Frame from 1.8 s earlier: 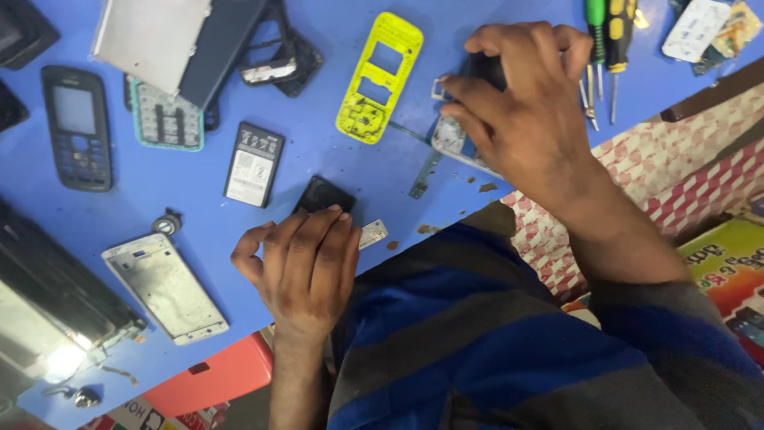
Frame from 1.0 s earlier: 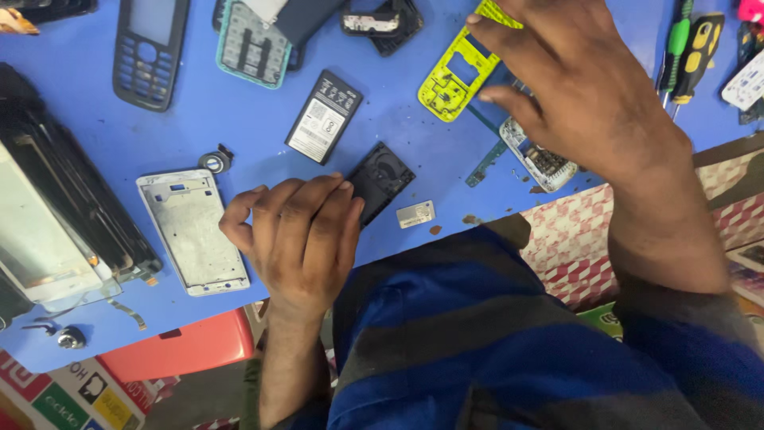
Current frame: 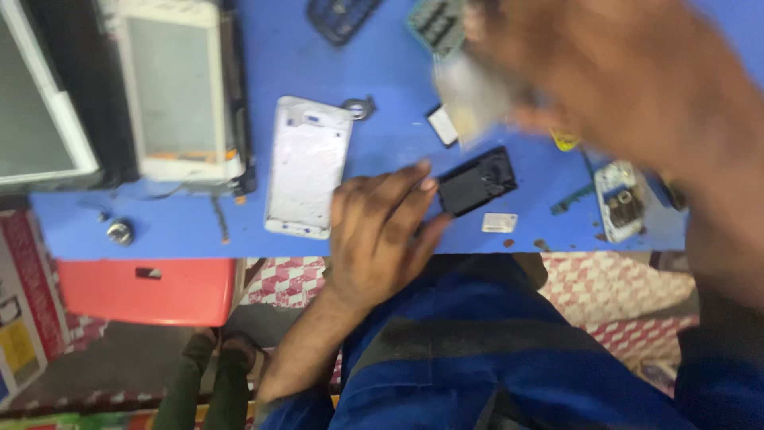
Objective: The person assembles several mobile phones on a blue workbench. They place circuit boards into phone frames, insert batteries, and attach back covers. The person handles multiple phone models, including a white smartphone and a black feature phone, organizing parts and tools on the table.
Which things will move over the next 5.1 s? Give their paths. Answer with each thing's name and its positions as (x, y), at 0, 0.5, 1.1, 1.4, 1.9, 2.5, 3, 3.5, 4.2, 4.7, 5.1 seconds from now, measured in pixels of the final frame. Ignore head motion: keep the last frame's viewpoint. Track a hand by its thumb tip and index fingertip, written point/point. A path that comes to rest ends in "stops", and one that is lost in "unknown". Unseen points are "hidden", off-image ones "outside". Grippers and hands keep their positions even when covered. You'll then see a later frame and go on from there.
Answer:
silver metal display panel: (475, 93) (442, 184) outside outside (159, 73) (149, 73) stops
dark blue Karbonn back cover: outside outside outside outside outside outside outside outside (360, 107) (388, 119) (388, 119)
black Nokia front casing: (344, 14) (344, 14) (344, 14) (344, 14) (344, 14) (344, 14) (344, 14) (344, 14) (344, 14) outside outside
left hand: (453, 214)/(429, 180) (436, 228)/(401, 172) (7, 118)/outside (19, 117)/outside (203, 122)/(141, 131) (336, 103)/(266, 74) outside outside (377, 154)/(329, 111) (368, 15)/outside (386, 11)/outside
right hand: (509, 119)/(478, 26) (486, 242)/(453, 173) (522, 252)/(511, 194) (527, 248)/(522, 187) (531, 243)/(531, 187) (546, 234)/(557, 179) (520, 265)/(520, 222) (537, 261)/(544, 223) (529, 249)/(535, 209) (529, 271)/(535, 229) (532, 270)/(543, 230)

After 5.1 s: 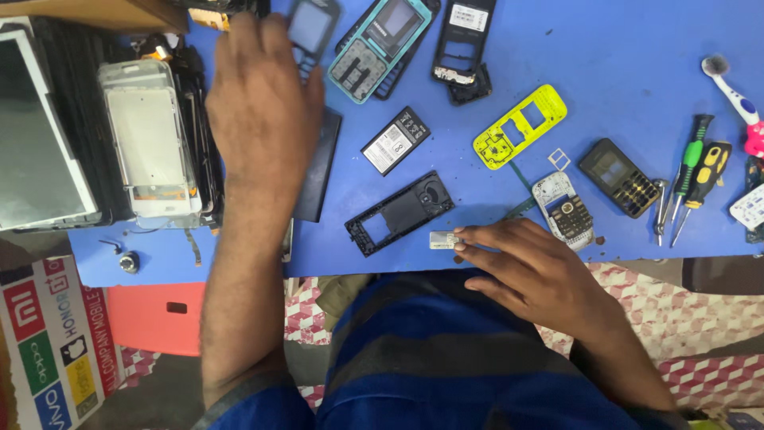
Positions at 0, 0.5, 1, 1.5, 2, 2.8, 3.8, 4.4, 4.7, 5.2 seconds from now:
black Nokia front casing: (308, 33) (393, 34) (360, 6) (392, 12) (409, 21) hidden (363, 124) (366, 89) (342, 174) (270, 254)
teal phone casing: (378, 45) (378, 45) outside outside outside hidden (370, 101) (367, 64) (335, 156) (254, 235)
black keypad front casing: (399, 69) (399, 69) (399, 69) (405, 42) hidden hidden (361, 75) (347, 109) (340, 125) (329, 168)
black phone housing with white label: (463, 36) (463, 36) (463, 36) (463, 36) (463, 36) (492, 17) (382, 148) (365, 177) (357, 191) hidden
left hand: (318, 78)/(285, 41) (392, 81)/(366, 31) (365, 48)/outside (393, 54)/(368, 11) (416, 67)/(387, 24) (501, 50)/(465, 7) (357, 172)/(310, 98) (363, 132)/(316, 58) (343, 212)/(288, 156) (285, 271)/(225, 242)
right hand: (466, 289)/(465, 250) (476, 288)/(473, 248) (482, 290)/(479, 252) (481, 285)/(481, 247) (483, 289)/(478, 247) (494, 293)/(490, 251) (464, 284)/(457, 246) (452, 274)/(446, 230) (459, 264)/(455, 223) (370, 267)/(342, 224)

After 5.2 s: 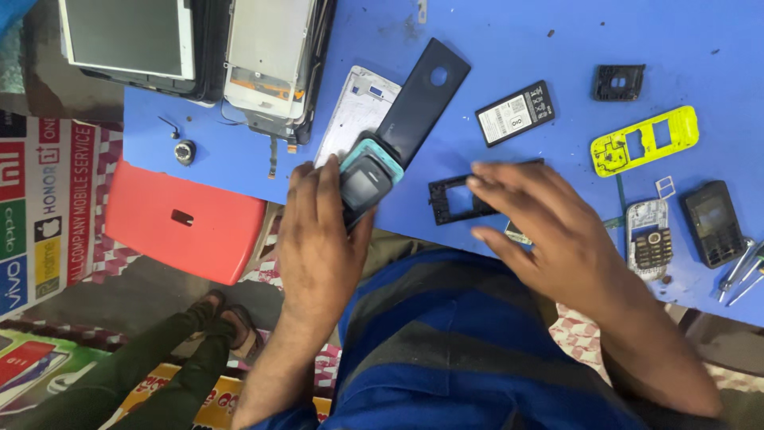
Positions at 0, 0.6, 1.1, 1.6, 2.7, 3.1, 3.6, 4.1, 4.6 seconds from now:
dark blue Karbonn back cover: (423, 102) (466, 60) (544, 64) stops
black Nokia front casing: (362, 188) (380, 205) (319, 248) (316, 259) (366, 172) (398, 126) (429, 33) (428, 11) (415, 2)
teal phone casing: (377, 160) (403, 180) (349, 237) (345, 251) (391, 151) (413, 93) outside outside outside
black keypad front casing: (450, 122) (409, 163) (353, 214) (349, 229) (382, 133) (390, 82) (405, 55) (421, 29) (436, 4)
black phone housing with white label: hidden hidden (356, 208) (353, 220) (380, 120) hidden hidden hidden hidden
white smartphone frame: (356, 116) (420, 136) (484, 110) stops
small metal blade: (421, 11) (421, 11) (421, 11) outside hidden hidden hidden hidden hidden
left hand: (369, 210)/(332, 158) (378, 234)/(352, 166) (309, 280)/(301, 199) (306, 281)/(306, 212) (363, 198)/(323, 130) (401, 148)/(367, 91) (437, 65)/outside (441, 57)/(418, 11) (430, 60)/outside
right hand: (474, 236)/(472, 182) (423, 141)/(395, 107) (432, 63)/(411, 36) (416, 10)/outside (496, 11)/outside (671, 223)/(678, 212) (657, 293)/(670, 279) (652, 295)/(662, 283) (641, 294)/(646, 280)

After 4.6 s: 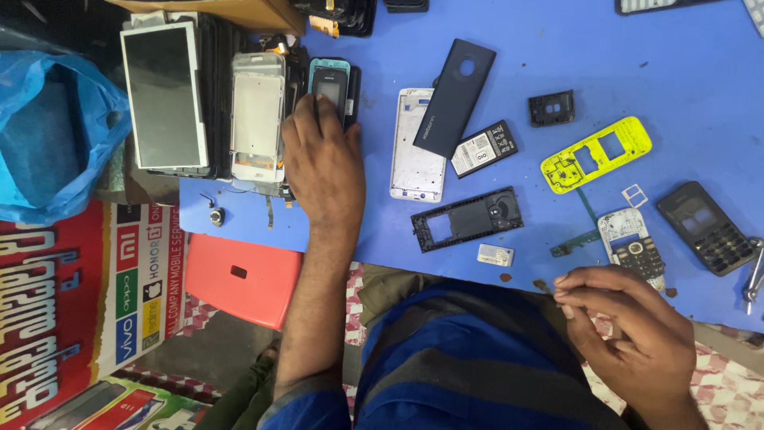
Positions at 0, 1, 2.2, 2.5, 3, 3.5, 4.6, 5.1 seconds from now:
black Nokia front casing: (328, 96) (336, 98) (341, 119) stops
teal phone casing: (331, 68) (341, 68) (341, 119) stops
black keypad front casing: (355, 90) hidden hidden (360, 144) stops
small black plastic camera cover: (552, 109) (552, 109) (552, 109) (552, 109) (552, 109) (552, 109) (552, 109) (558, 133)
small metal blade: hidden hidden hidden hidden (476, 272) (386, 229) hidden hidden
left hand: (355, 131)/(319, 96) (362, 127)/(312, 85) (413, 216)/(408, 202) (468, 262)/(467, 241) (465, 280)/(468, 266) (376, 237)/(368, 225) (555, 183)/(561, 151) (557, 161)/(591, 115)
right hand: (570, 305)/(567, 290) (547, 298)/(548, 284) (593, 275)/(597, 262) (633, 285)/(640, 275) (479, 286)/(489, 270) (595, 254)/(605, 246) (617, 296)/(668, 268) (630, 301)/(687, 275)

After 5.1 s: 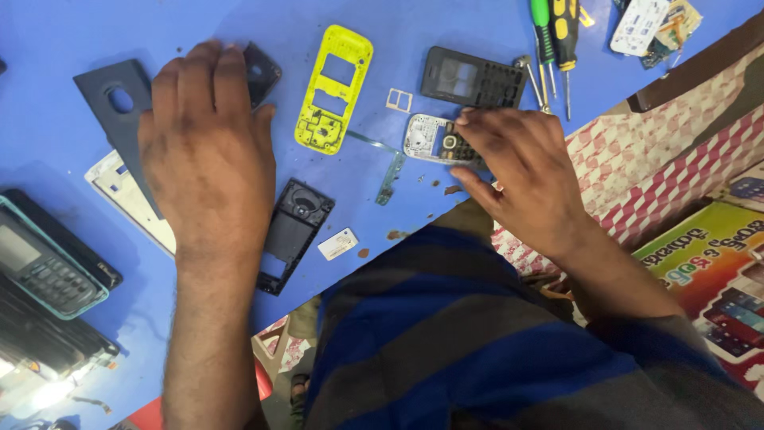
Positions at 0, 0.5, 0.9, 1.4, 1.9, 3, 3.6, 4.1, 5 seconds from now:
small black plastic camera cover: (259, 74) (255, 115) (280, 244) (263, 268) (262, 270) (245, 284) (186, 317) (189, 315) (193, 311)
black feature phone frame: (290, 235) (290, 235) (290, 235) (290, 235) (290, 235) (290, 235) (276, 248) (319, 162) (392, 119)
left hand: (270, 118)/(232, 55) (264, 161)/(228, 103) (294, 275)/(251, 237) (276, 296)/(234, 268) (290, 294)/(233, 265) (260, 299)/(211, 276) (208, 330)/(149, 317) (200, 279)/(163, 271) (204, 202)/(183, 184)
right hand: (451, 175)/(464, 122) (480, 122)/(488, 75) (464, 148)/(459, 109) (438, 171)/(439, 125) (447, 169)/(439, 128) (460, 169)/(450, 135) (315, 272)/(272, 240) (337, 191)/(331, 159) (419, 127)/(415, 91)

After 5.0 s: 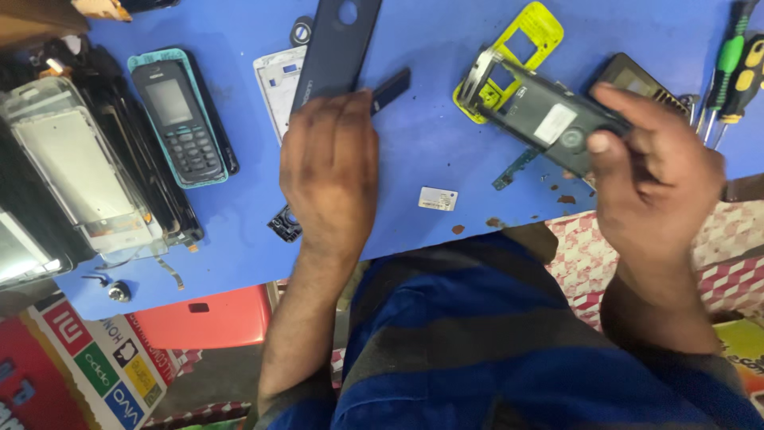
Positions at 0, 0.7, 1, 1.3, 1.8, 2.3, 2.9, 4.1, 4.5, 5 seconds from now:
black battery with white label: (384, 92) (458, 184) (450, 196) (446, 201) (453, 196) (457, 205) (453, 245) hidden hidden hidden
black feature phone frame: (543, 116) (488, 170) (485, 184) (471, 193) (449, 188) (431, 205) (476, 231) (474, 232) (467, 223) (457, 227)
left hand: (362, 118)/(362, 93) (454, 221)/(456, 202) (452, 222)/(434, 189) (441, 222)/(434, 166) (441, 241)/(426, 164) (429, 237)/(418, 184) (451, 254)/(458, 246) (454, 258)/(449, 224) (447, 235)/(446, 211) (433, 203)/(481, 201)
right hand: (593, 128)/(605, 93) (541, 151)/(511, 142) (526, 172)/(500, 160) (509, 188)/(491, 165) (477, 211)/(478, 163) (491, 213)/(484, 172) (487, 283)/(513, 220) (499, 237)/(493, 218) (492, 205)/(490, 204) (473, 233)/(483, 193)

